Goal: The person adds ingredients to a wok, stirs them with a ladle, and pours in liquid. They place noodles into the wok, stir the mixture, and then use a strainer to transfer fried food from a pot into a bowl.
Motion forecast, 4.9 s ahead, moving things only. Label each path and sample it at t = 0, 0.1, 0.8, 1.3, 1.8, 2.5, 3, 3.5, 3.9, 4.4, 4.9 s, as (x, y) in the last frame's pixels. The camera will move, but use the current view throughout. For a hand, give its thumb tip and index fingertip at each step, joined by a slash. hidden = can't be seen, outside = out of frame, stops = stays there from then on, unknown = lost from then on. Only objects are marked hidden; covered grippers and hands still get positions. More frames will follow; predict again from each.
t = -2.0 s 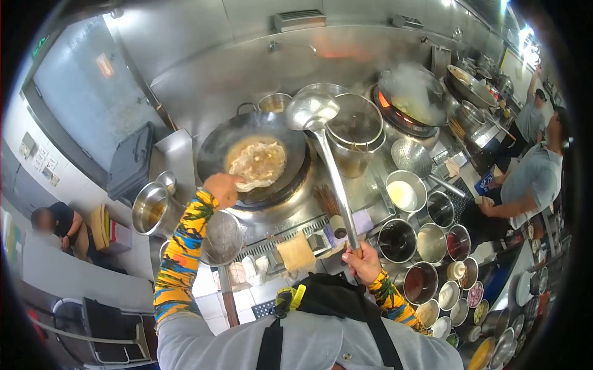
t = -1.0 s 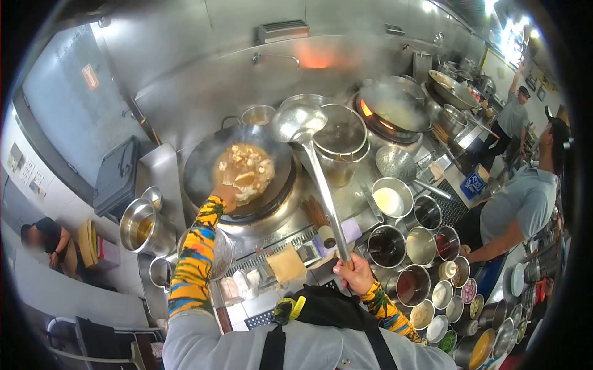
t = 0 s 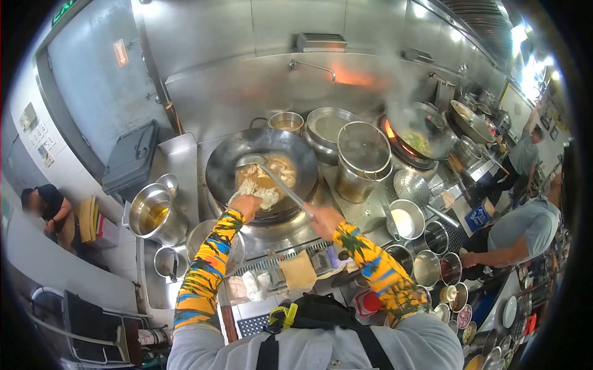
long steel ladle: (276, 180) (281, 185) (274, 186) (303, 180) (332, 124) (319, 121) (259, 192) (259, 235) (262, 234) (305, 176) (295, 164)
left hand: (256, 209)/(258, 205) (254, 208)/(258, 203) (259, 201)/(262, 197) (253, 230)/(255, 222) (255, 272)/(257, 266) (237, 267)/(239, 266) (214, 248)/(215, 244) (214, 244)/(217, 242) (216, 242)/(215, 240) (244, 212)/(245, 209) (253, 208)/(254, 205)
right hand: (313, 223)/(306, 201) (322, 231)/(313, 209) (313, 237)/(305, 217) (327, 231)/(328, 210) (333, 148)/(336, 139) (340, 120)/(330, 123) (306, 201)/(292, 203) (301, 261)/(287, 248) (317, 282)/(303, 256) (328, 227)/(328, 206) (310, 203)/(308, 187)

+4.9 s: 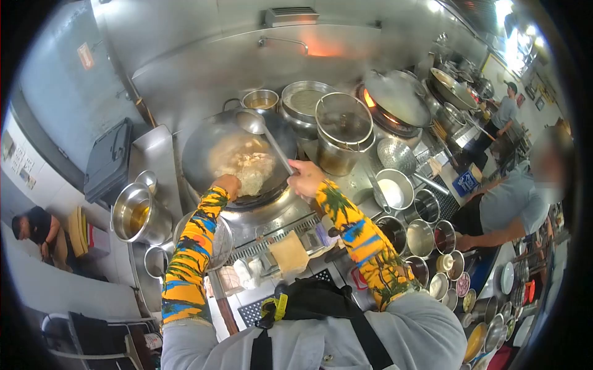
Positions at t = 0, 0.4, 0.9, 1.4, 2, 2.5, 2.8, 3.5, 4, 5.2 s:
long steel ladle: (271, 142) (267, 167) (278, 175) (262, 178) (266, 167) (267, 186) (279, 145) (265, 178) (283, 190) (302, 182)
left hand: (234, 194)/(235, 190) (235, 192)/(235, 189) (234, 189)/(234, 187) (254, 212)/(249, 197) (258, 224)/(247, 201) (260, 225)/(249, 200) (260, 225)/(249, 199) (260, 225)/(248, 200) (260, 225)/(248, 200) (265, 224)/(251, 202)
right hand: (292, 182)/(288, 165) (301, 205)/(289, 191) (311, 228)/(303, 212) (311, 229)/(300, 207) (306, 217)/(299, 194) (315, 234)/(304, 210) (308, 192)/(302, 171) (311, 223)/(301, 202) (328, 233)/(317, 212) (344, 223)/(332, 206)

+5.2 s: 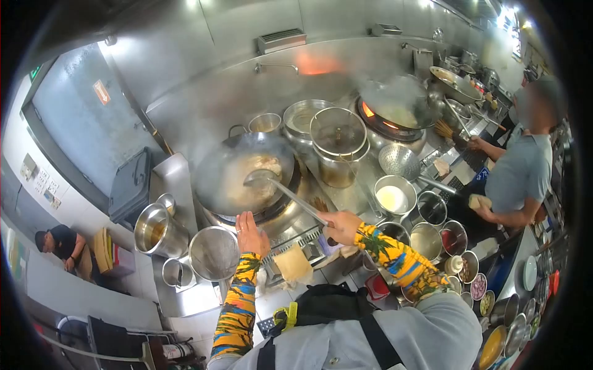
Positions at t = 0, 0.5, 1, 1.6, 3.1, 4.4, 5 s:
long steel ladle: (287, 193) (259, 186) (263, 204) (259, 184) (254, 182) (256, 190) (243, 184)
left hand: (262, 234)/(248, 214) (261, 235)/(251, 214) (257, 230)/(248, 212) (257, 232)/(247, 214) (265, 210)/(260, 214) (299, 272)/(295, 262) (273, 233)/(279, 223)
right hand: (329, 228)/(318, 214) (285, 217)/(276, 204) (308, 242)/(298, 224) (301, 222)/(294, 205) (287, 216)/(283, 201) (286, 220)/(279, 207) (283, 231)/(278, 212)

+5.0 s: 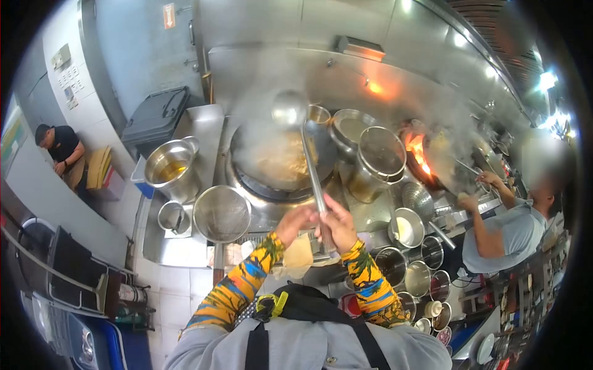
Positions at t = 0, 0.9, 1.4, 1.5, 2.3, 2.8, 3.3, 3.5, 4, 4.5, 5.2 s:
long steel ladle: (308, 157) (165, 170) (161, 174) stops
left hand: (309, 215)/(314, 208) (162, 193)/(161, 195) (284, 256)/(286, 243) (296, 268)/(299, 252) (295, 195)/(293, 190) (297, 195)/(293, 192) (294, 194)/(290, 191) (293, 192)/(288, 190) (295, 189)/(292, 186) (297, 188)/(294, 186) (298, 194)/(294, 191)
right hand: (322, 216)/(322, 198) (318, 292)/(320, 292) (341, 252)/(341, 252) (344, 246)/(345, 246) (347, 238)/(351, 236) (346, 239)/(351, 236) (347, 240)/(351, 237) (345, 239)/(350, 235) (346, 241)/(350, 238) (345, 244)/(348, 241) (328, 302)/(330, 301)

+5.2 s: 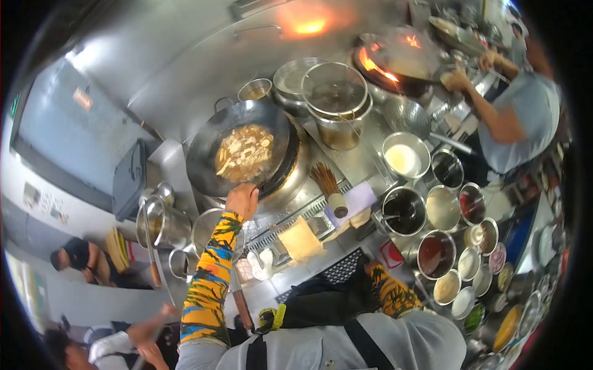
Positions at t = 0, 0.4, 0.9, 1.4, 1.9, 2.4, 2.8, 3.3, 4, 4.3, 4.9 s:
left hand: (257, 192)/(253, 190) (259, 189)/(254, 194) (285, 230)/(280, 220) (317, 286)/(320, 284) (318, 278)/(324, 275) (309, 277)/(317, 268) (346, 273)/(349, 271) (361, 265)/(361, 266) (342, 299)/(341, 297) (331, 309)/(329, 306) (335, 318)/(335, 313)
right hand: (363, 266)/(366, 263) (382, 281)/(385, 281) (329, 250)/(331, 250) (305, 267)/(312, 263) (304, 257)/(313, 259) (380, 285)/(383, 286) (403, 309)/(402, 309) (339, 359)/(336, 360) outside outside outside

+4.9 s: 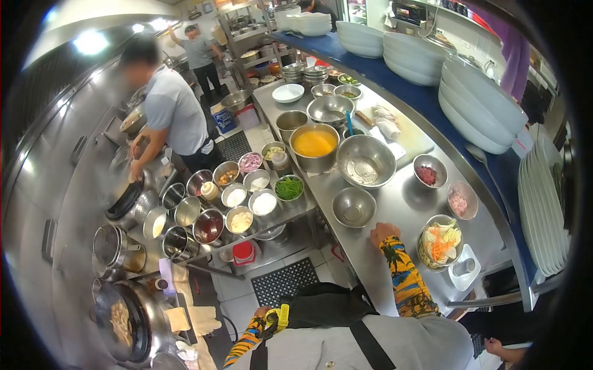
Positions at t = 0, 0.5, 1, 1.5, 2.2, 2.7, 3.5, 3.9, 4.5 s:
steel mixing bowl: (366, 161) (366, 161) (366, 161) (364, 161) (354, 154) (303, 183) (158, 333) (157, 367) outside
left hand: (274, 311)/(272, 310) (270, 315)/(270, 318) (274, 317)/(273, 317) (268, 307)/(267, 309) (226, 294)/(227, 289) (211, 299)/(212, 295) (188, 356)/(190, 356) outside outside
right hand: (373, 232)/(379, 232) (371, 233)/(377, 234) (372, 232)/(378, 233) (376, 178)/(378, 188) (360, 157)/(365, 159) (324, 174)/(326, 177) (173, 305)/(177, 306) (138, 293)/(141, 294) (139, 364)/(140, 369)

